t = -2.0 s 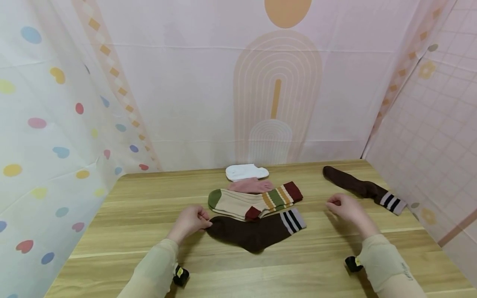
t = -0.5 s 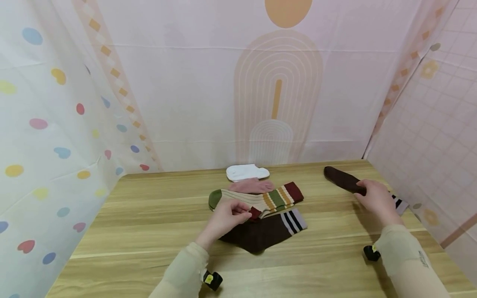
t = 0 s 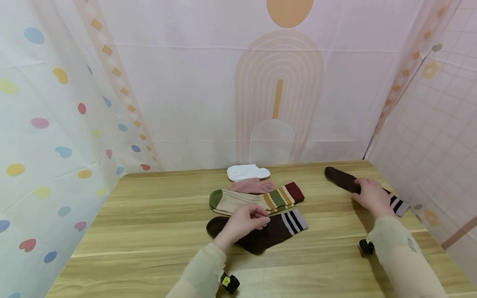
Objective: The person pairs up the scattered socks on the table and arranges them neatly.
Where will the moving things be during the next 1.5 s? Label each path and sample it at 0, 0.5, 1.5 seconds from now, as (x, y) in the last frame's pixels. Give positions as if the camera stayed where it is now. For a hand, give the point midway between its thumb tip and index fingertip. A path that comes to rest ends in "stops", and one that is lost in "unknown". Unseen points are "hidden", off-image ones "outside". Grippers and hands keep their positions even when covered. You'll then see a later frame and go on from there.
dark brown sock with grey striped cuff: (358, 185) (358, 186) (355, 195)
left hand: (257, 217) (267, 218) (284, 218)

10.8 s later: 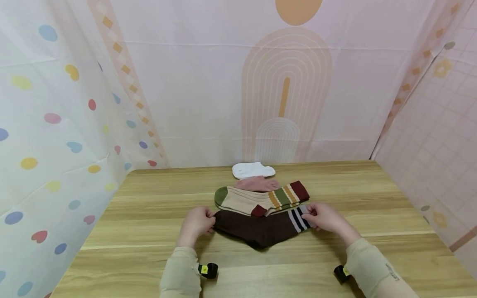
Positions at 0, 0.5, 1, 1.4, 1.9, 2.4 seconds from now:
left hand: (202, 219) (218, 210) (253, 240) (252, 242) (239, 229) unknown
right hand: (295, 216) (295, 210) (286, 216) stops

